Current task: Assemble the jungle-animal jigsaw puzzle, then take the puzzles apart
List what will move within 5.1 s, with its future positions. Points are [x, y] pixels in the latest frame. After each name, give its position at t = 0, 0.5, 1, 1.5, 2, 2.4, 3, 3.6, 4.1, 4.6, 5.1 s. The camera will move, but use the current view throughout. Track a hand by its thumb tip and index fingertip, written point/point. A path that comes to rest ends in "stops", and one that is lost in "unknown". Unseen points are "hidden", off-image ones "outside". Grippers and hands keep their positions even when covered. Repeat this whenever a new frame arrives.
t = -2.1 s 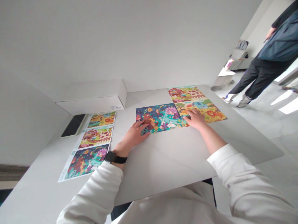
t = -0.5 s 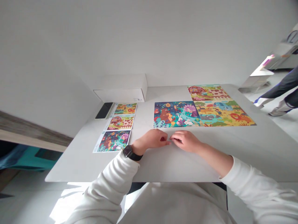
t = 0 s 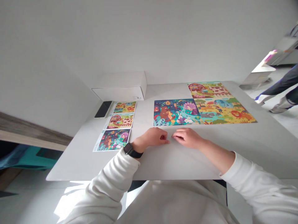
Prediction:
dark blue forest-animal jigsaw puzzle: [176, 112] [176, 112] [175, 112] [169, 124] [169, 126] [168, 129] [168, 130] [168, 131] [168, 132] stops
left hand: [168, 142]/[162, 141] [166, 128]/[167, 126] [164, 127]/[165, 120] [160, 128]/[159, 120] unknown
right hand: [174, 137]/[172, 140] [182, 125]/[178, 124] [184, 122]/[183, 117] [192, 115]/[189, 115] [194, 115]/[194, 113] [185, 129]/[182, 124] [191, 112]/[190, 109] [184, 116]/[184, 110] [179, 118]/[178, 112] [178, 119]/[179, 117] [179, 113]/[179, 113]

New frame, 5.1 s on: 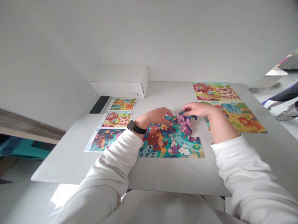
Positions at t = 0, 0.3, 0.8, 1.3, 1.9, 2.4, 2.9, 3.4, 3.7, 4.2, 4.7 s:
left hand: [170, 124]/[172, 118] [176, 121]/[175, 120] [177, 117]/[176, 116] [175, 121]/[174, 119] [186, 119]/[184, 121] [186, 117]/[182, 119] [184, 118]/[181, 119] [180, 123]/[174, 125] [168, 135]/[168, 134] [158, 117]/[157, 112] [169, 116]/[169, 115]
right hand: [182, 116]/[182, 115] [183, 113]/[183, 112] [183, 110]/[184, 109] [184, 108]/[185, 106] [180, 107]/[182, 107] [179, 103]/[182, 103] [179, 103]/[182, 103] [185, 93]/[184, 98] [178, 113]/[179, 114] [175, 118]/[174, 114] [176, 115]/[175, 112]

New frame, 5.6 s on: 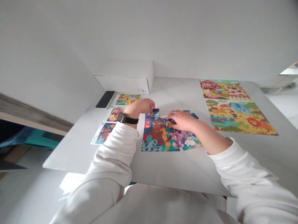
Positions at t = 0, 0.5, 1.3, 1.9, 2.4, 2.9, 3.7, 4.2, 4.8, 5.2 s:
left hand: [152, 113]/[154, 110] [154, 106]/[157, 105] [157, 121]/[158, 116] [157, 113]/[159, 110] [161, 109]/[163, 106] [162, 105]/[164, 104] [155, 122]/[158, 113] [157, 111]/[156, 113] [153, 108]/[150, 102] [154, 110]/[155, 105]
right hand: [170, 126]/[166, 121] [170, 127]/[167, 120] [172, 117]/[170, 112] [169, 117]/[168, 115] [161, 118]/[164, 120] [165, 113]/[166, 115] [174, 113]/[173, 112] [161, 122]/[161, 119] [166, 127]/[165, 122] [173, 124]/[171, 121]

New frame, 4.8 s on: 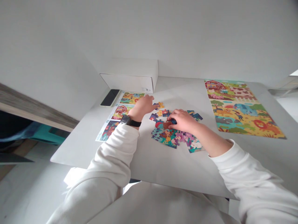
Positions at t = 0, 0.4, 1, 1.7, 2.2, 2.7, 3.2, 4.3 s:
left hand: [156, 107]/[153, 101] [157, 110]/[158, 105] [162, 111]/[163, 108] [161, 113]/[161, 111] [161, 121]/[162, 118] [161, 119]/[161, 114] [157, 140]/[159, 130] [175, 149]/[173, 136]
right hand: [169, 127]/[168, 121] [176, 124]/[174, 121] [167, 120]/[164, 116] [170, 118]/[167, 114] [174, 113]/[174, 110] [168, 132]/[167, 129] [167, 144]/[166, 135] [179, 138]/[175, 137]

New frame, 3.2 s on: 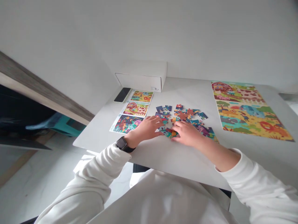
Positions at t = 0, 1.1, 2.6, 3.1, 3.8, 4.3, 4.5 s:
left hand: [163, 134]/[165, 126] [180, 143]/[178, 132] [180, 133]/[177, 126] [170, 127]/[174, 122] [181, 127]/[183, 123] [179, 125]/[181, 125] [192, 134]/[192, 131]
right hand: [172, 138]/[171, 131] [184, 134]/[180, 133] [185, 127]/[182, 125] [186, 129]/[184, 123] [187, 131]/[186, 124] [191, 120]/[189, 114] [204, 119]/[202, 117]

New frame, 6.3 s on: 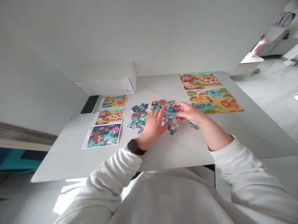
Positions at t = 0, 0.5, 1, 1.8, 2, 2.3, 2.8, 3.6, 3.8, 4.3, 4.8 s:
left hand: [170, 121]/[166, 107] [154, 112]/[154, 110] [162, 116]/[162, 116] [167, 127]/[171, 121] [171, 132]/[176, 124] [175, 135]/[178, 128] [164, 143]/[169, 137] [149, 119]/[148, 112] [141, 132]/[143, 117] [147, 127]/[145, 112] [152, 119]/[147, 106]
right hand: [173, 115]/[171, 107] [171, 125]/[170, 116] [173, 119]/[170, 116] [175, 134]/[173, 125] [182, 134]/[177, 126] [184, 130]/[178, 128] [183, 113]/[180, 106] [184, 118]/[182, 112] [197, 132]/[192, 125] [170, 112]/[172, 106] [168, 109]/[168, 102]

